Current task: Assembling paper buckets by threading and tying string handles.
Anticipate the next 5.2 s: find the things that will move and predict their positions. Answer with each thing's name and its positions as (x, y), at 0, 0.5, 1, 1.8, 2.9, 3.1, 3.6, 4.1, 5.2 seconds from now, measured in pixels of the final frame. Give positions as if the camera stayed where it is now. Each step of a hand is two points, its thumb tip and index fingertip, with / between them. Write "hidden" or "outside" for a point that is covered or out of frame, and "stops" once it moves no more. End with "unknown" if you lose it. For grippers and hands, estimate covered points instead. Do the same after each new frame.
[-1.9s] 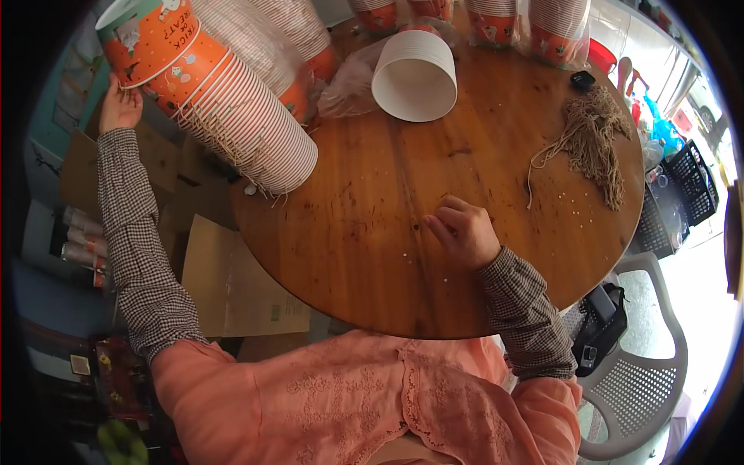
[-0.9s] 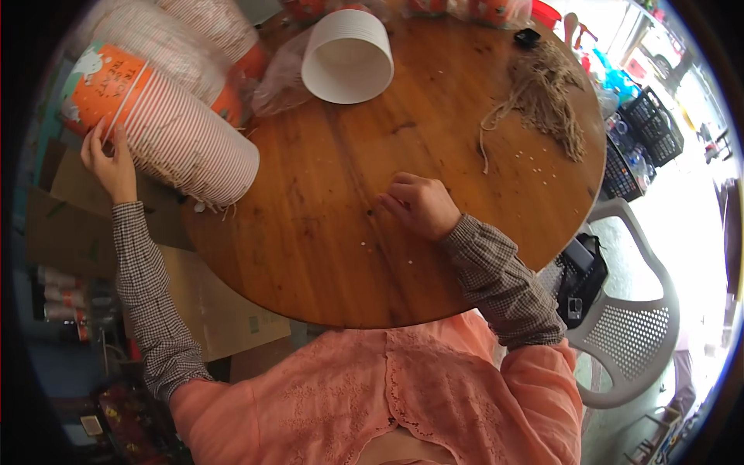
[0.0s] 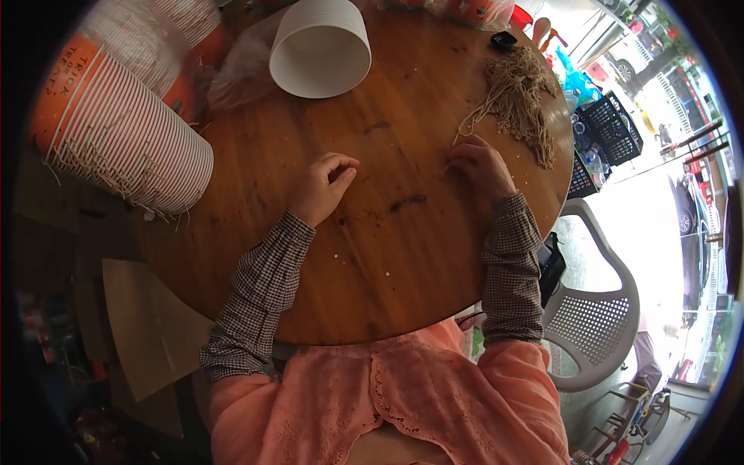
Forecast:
orange Halloween paper bucket: (320, 62) (320, 62) (320, 62) (320, 62) (318, 65) (313, 80) (313, 94) (318, 94) (335, 95)
piece of tan twine: (463, 130) (413, 125) (399, 133) (436, 125) (427, 112) (428, 113) (416, 125) (422, 126) (422, 137)
left hand: (354, 169)/(354, 165) (340, 153)/(345, 179) (342, 162)/(338, 171) (286, 99)/(269, 86) (286, 89)/(274, 89) (278, 104)/(266, 102) (341, 164)/(331, 133) (335, 148)/(327, 138) (325, 152)/(319, 139)
right hand: (459, 158)/(455, 155) (367, 168)/(366, 163) (355, 172)/(356, 166) (396, 87)/(393, 87) (384, 66)/(379, 68) (387, 86)/(382, 90) (363, 134)/(356, 133) (362, 136)/(357, 137) (344, 157)/(348, 153)

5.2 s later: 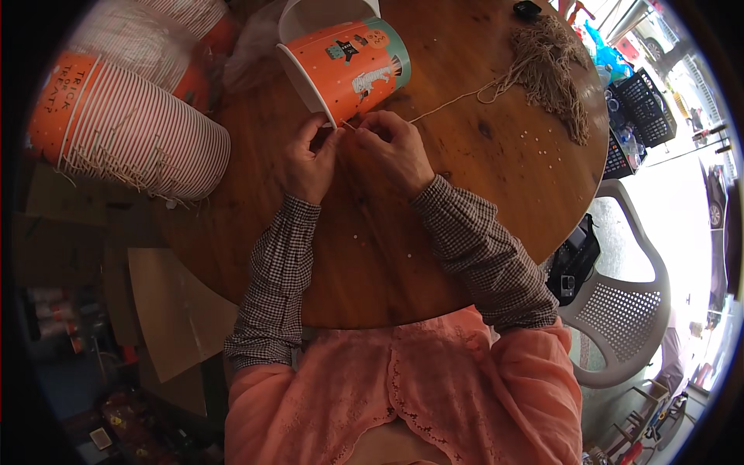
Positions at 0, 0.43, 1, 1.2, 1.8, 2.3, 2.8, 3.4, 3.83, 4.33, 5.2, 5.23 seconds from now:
orange Halloween paper bucket: (345, 70) (333, 75) (316, 76) (308, 77) (293, 80) (315, 78) (315, 75) (309, 78) (301, 79) (314, 79) stops
piece of tan twine: (439, 108) (442, 108) (440, 107) (436, 98) (442, 108) (459, 97) (453, 101) stops
left hand: (341, 130)/(335, 117) (356, 137)/(352, 124) (357, 123)/(355, 115) (361, 123)/(358, 118) (360, 105)/(360, 95) (380, 119)/(382, 114) (372, 111)/(376, 109) (368, 113)/(371, 107) (359, 110)/(359, 119) (380, 128)/(385, 120) (372, 121)/(381, 123) (372, 120)/(380, 123)
right hand: (361, 134)/(366, 130) (363, 132)/(365, 129) (372, 131)/(368, 120) (368, 130)/(365, 117) (385, 133)/(384, 129) (393, 109)/(394, 105) (388, 122)/(391, 114) (394, 113)/(397, 108) (403, 107)/(404, 103) (388, 124)/(386, 118) stops

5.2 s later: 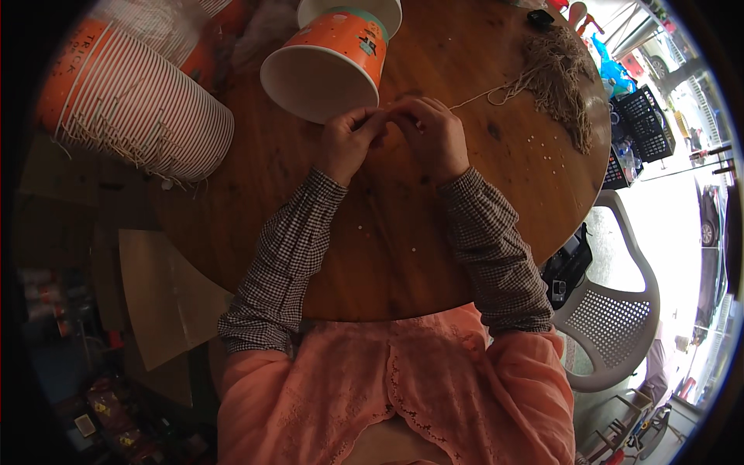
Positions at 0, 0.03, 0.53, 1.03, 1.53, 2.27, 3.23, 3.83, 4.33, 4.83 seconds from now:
orange Halloween paper bucket: (325, 65) (326, 65) (328, 64) (324, 63) (333, 64) (339, 63) (338, 62) (337, 65) (344, 68) (425, 107)
piece of tan twine: (467, 101) (467, 101) (464, 101) (464, 102) (466, 105) (462, 103) (466, 107) (440, 121) (367, 163) (383, 186)
left hand: (385, 112)/(393, 116) (384, 112)/(392, 116) (383, 111)/(379, 108) (388, 116)/(386, 112) (381, 116)/(387, 122) (375, 112)/(383, 114) (368, 109)/(364, 109) (375, 128)/(389, 127) (376, 122)/(384, 126) (386, 153)/(383, 157)
right hand: (397, 117)/(402, 111) (398, 117)/(402, 111) (395, 118)/(399, 113) (399, 117)/(402, 112) (396, 117)/(397, 110) (392, 122)/(390, 113) (412, 104)/(409, 113) (384, 139)/(387, 127) (353, 227)/(338, 216) (394, 207)/(380, 204)

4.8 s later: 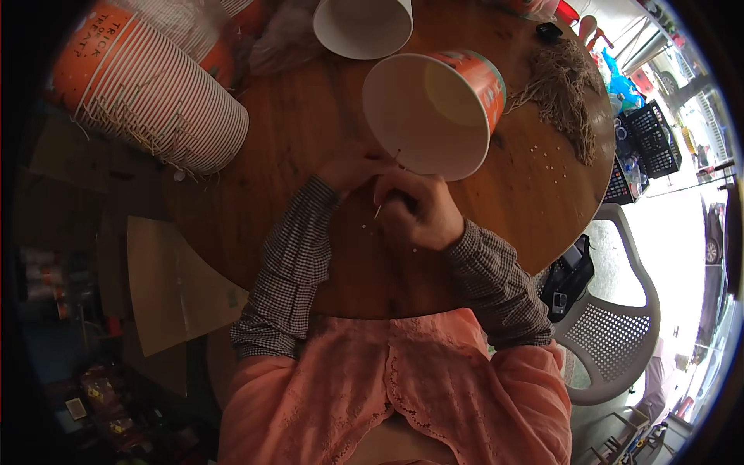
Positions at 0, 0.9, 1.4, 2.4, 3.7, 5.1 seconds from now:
orange Halloween paper bucket: (432, 114) (447, 141) (366, 138) (310, 131) stops
piece of tan twine: (388, 186) (372, 220) (474, 200) (382, 136) (383, 193) (351, 158)
left hand: (393, 156)/(391, 161) (391, 164)/(383, 174) (313, 83)/(319, 75) (347, 186)/(371, 197) (373, 254)/(370, 252) (357, 207)/(357, 203)
right hand: (397, 207)/(384, 203) (353, 284)/(344, 276) (493, 256)/(485, 238) (423, 141)/(410, 143) (401, 253)/(394, 242) (377, 210)/(376, 208)

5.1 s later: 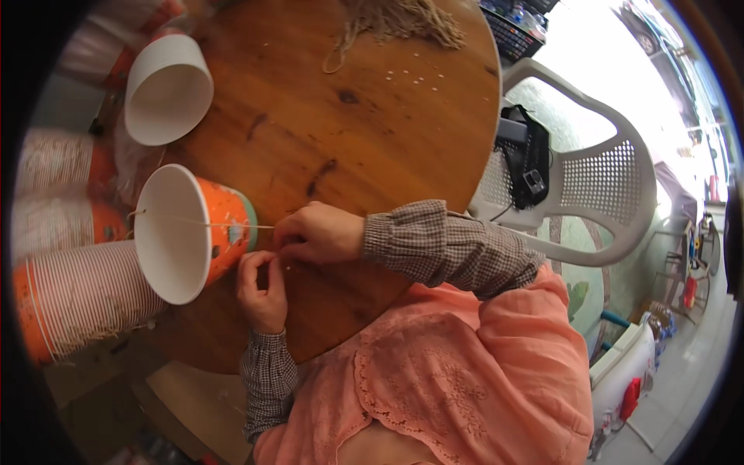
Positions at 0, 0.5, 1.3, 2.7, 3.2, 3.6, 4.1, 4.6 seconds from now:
orange Halloween paper bucket: (192, 232) (192, 232) (190, 231) (436, 428) (427, 416) (424, 391) (416, 396) (416, 394)
piece of tan twine: (238, 226) (235, 230) (266, 209) (418, 393) (390, 391) (380, 396) (426, 399) (423, 395)
left hand: (276, 257)/(272, 255) (274, 270)/(272, 268) (259, 331)/(246, 325) (403, 448)/(394, 433) (404, 432)/(391, 424) (396, 409)/(393, 390) (403, 404)/(400, 384) (408, 398)/(409, 382)
right hand: (288, 250)/(288, 247) (289, 265)/(290, 259) (294, 247)/(292, 247) (409, 387)/(402, 384) (399, 392)/(393, 386) (383, 378)/(375, 372) (444, 409)/(441, 411) (445, 412)/(441, 416)

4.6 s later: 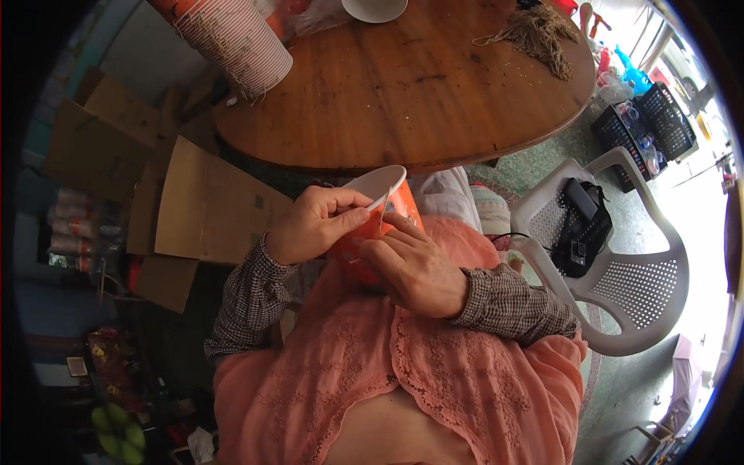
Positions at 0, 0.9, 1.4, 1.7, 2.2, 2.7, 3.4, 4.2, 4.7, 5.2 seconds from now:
orange Halloween paper bucket: (374, 226) (371, 234) (371, 241) (368, 237) (358, 231) (365, 224) (364, 201) (371, 210) stops
piece of tan twine: (384, 209) (391, 197) (379, 202) (383, 213) (333, 199) (371, 196) (377, 172) (387, 216) (390, 220) (420, 213)
left hand: (368, 210)/(378, 209) (359, 212)/(370, 209) (366, 226)/(365, 202) (367, 228)/(366, 203) (377, 232)/(377, 203) (383, 224)/(388, 209) (385, 231)/(385, 233) (380, 203)/(380, 203) (390, 208)/(386, 201) (413, 216)/(413, 213)
right hand: (380, 269)/(375, 257) (409, 216)/(408, 213) (386, 211)/(389, 209) (391, 222)/(392, 229) (394, 224)/(395, 228) (404, 226)/(407, 221) (415, 236)/(412, 223) (421, 230)/(415, 205) (395, 219)/(397, 215) (431, 222)/(428, 209)

